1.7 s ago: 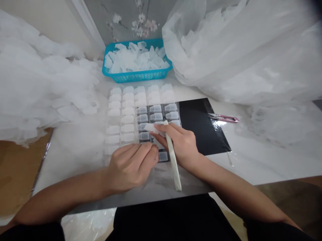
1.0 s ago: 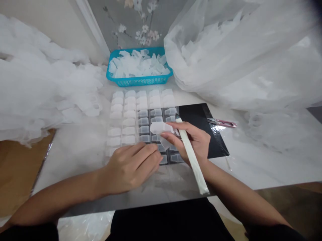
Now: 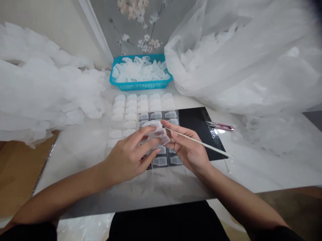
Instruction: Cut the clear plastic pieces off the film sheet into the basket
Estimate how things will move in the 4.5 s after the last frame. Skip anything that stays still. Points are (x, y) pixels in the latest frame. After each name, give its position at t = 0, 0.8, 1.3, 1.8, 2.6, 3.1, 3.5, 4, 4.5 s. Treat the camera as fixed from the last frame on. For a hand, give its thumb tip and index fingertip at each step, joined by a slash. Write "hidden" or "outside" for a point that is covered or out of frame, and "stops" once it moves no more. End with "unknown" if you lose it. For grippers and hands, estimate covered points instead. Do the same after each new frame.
craft knife with long white handle: (196, 141) (207, 166) (202, 180) (228, 153) (164, 225) (156, 211) (152, 209) (153, 206) (141, 207)
bunch of clear plastic pieces: (157, 132) (153, 140) (147, 147) hidden hidden hidden hidden hidden hidden
left hand: (156, 148)/(162, 139) (151, 149)/(153, 146) (144, 151)/(148, 134) unknown
right hand: (170, 131)/(163, 121) (168, 153)/(167, 127) (169, 159)/(153, 141) (187, 133)/(185, 116) (138, 203)/(145, 204) (137, 195)/(146, 205) (138, 193)/(145, 199) (140, 192)/(144, 199) (123, 190)/(127, 200)

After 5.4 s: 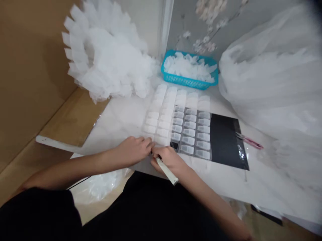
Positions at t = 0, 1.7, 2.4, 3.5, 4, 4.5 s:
craft knife with long white handle: (166, 169) (278, 118) outside (294, 119) (279, 112) (301, 91)
bunch of clear plastic pieces: hidden (201, 32) (265, 61) (263, 77) (254, 71) (229, 91)
left hand: (145, 147)/(149, 146) (216, 8)/(200, 34) (254, 77)/(314, 12) (246, 82)/(285, 60) (244, 86)/(263, 83) unknown
right hand: (155, 159)/(159, 162) (243, 97)/(238, 84) (283, 58)/(258, 49) (239, 86)/(257, 61) (245, 89)/(278, 54) (242, 86)/(226, 78)

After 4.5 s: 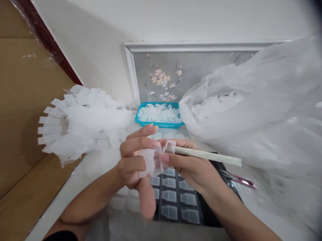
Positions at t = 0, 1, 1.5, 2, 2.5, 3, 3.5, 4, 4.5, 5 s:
craft knife with long white handle: (205, 155) (211, 157) (238, 164) (201, 140) (174, 107) (228, 178) outside outside outside outside
bunch of clear plastic pieces: (156, 159) (162, 151) (169, 153) (168, 150) (166, 106) hidden hidden hidden hidden hidden
right hand: (160, 157)/(157, 144) (167, 148)/(164, 139) (176, 151)/(174, 133) (171, 140)/(171, 137) (163, 103)/(169, 99) (208, 155)/(189, 155) outside outside outside outside

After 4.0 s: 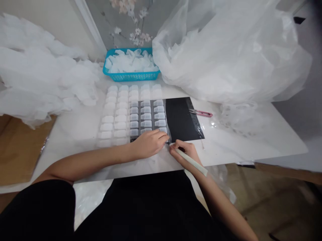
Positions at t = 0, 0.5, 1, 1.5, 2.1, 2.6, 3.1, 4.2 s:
craft knife with long white handle: (189, 159) (182, 156) (181, 165) (170, 160) (173, 162) (139, 162) (135, 159) (175, 113)
bunch of clear plastic pieces: hidden (153, 126) hidden hidden (92, 131) hidden hidden (146, 113)
left hand: (164, 142)/(168, 139) (151, 121)/(154, 124) (140, 137)/(147, 141) (146, 145)/(153, 141) (91, 124)/(98, 122) (114, 146)/(120, 142) (105, 140)/(110, 139) (141, 123)/(141, 113)
right hand: (171, 149)/(177, 154) (171, 148)/(178, 151) (162, 152)/(170, 159) (156, 152)/(163, 156) (152, 151)/(160, 155) (126, 153)/(129, 157) (126, 154)/(129, 154) (153, 105)/(159, 110)

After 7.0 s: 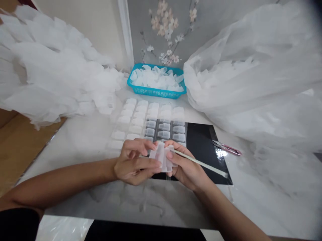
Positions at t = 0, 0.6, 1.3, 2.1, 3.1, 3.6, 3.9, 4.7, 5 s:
craft knife with long white handle: (198, 162) (206, 171) (204, 169) (202, 180) (215, 155) (222, 147) (190, 183) (129, 197) (129, 197)
bunch of clear plastic pieces: (162, 157) (168, 153) (166, 154) (166, 159) (178, 153) hidden hidden hidden hidden
left hand: (158, 164)/(156, 165) (159, 163)/(160, 163) (164, 165)/(170, 136) (167, 167)/(176, 146) (180, 156)/(188, 145) (171, 82)/(163, 58) (123, 160)/(132, 154) (102, 172)/(108, 171) (103, 172)/(110, 170)
right hand: (166, 152)/(164, 148) (165, 158)/(164, 143) (164, 158)/(161, 150) (160, 163)/(158, 154) (192, 148)/(181, 125) (210, 128)/(184, 127) (156, 162)/(154, 166) (113, 178)/(110, 186) (113, 179)/(110, 186)

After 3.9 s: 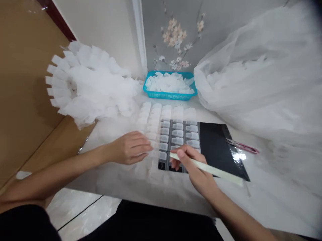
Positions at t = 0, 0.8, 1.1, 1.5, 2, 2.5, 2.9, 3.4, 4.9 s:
craft knife with long white handle: (206, 168) (153, 183) (153, 183) (152, 184) (151, 176) (242, 208) (235, 198) (233, 191) (213, 193)
bunch of clear plastic pieces: hidden hidden hidden hidden (90, 128) (125, 133) (153, 137) (187, 142) (156, 156)
left hand: (146, 153)/(154, 147) (129, 163)/(134, 162) (130, 163)/(135, 161) (131, 163)/(136, 162) (87, 130)/(88, 128) (190, 165)/(197, 163) (197, 166)/(202, 162) (184, 135)/(186, 135) (161, 158)/(167, 156)
right hand: (176, 152)/(174, 157) (138, 168)/(137, 174) (138, 169)/(137, 174) (138, 169)/(136, 173) (137, 170)/(138, 175) (208, 177)/(211, 184) (206, 173)/(208, 179) (206, 172)/(215, 180) (180, 169)/(185, 176)

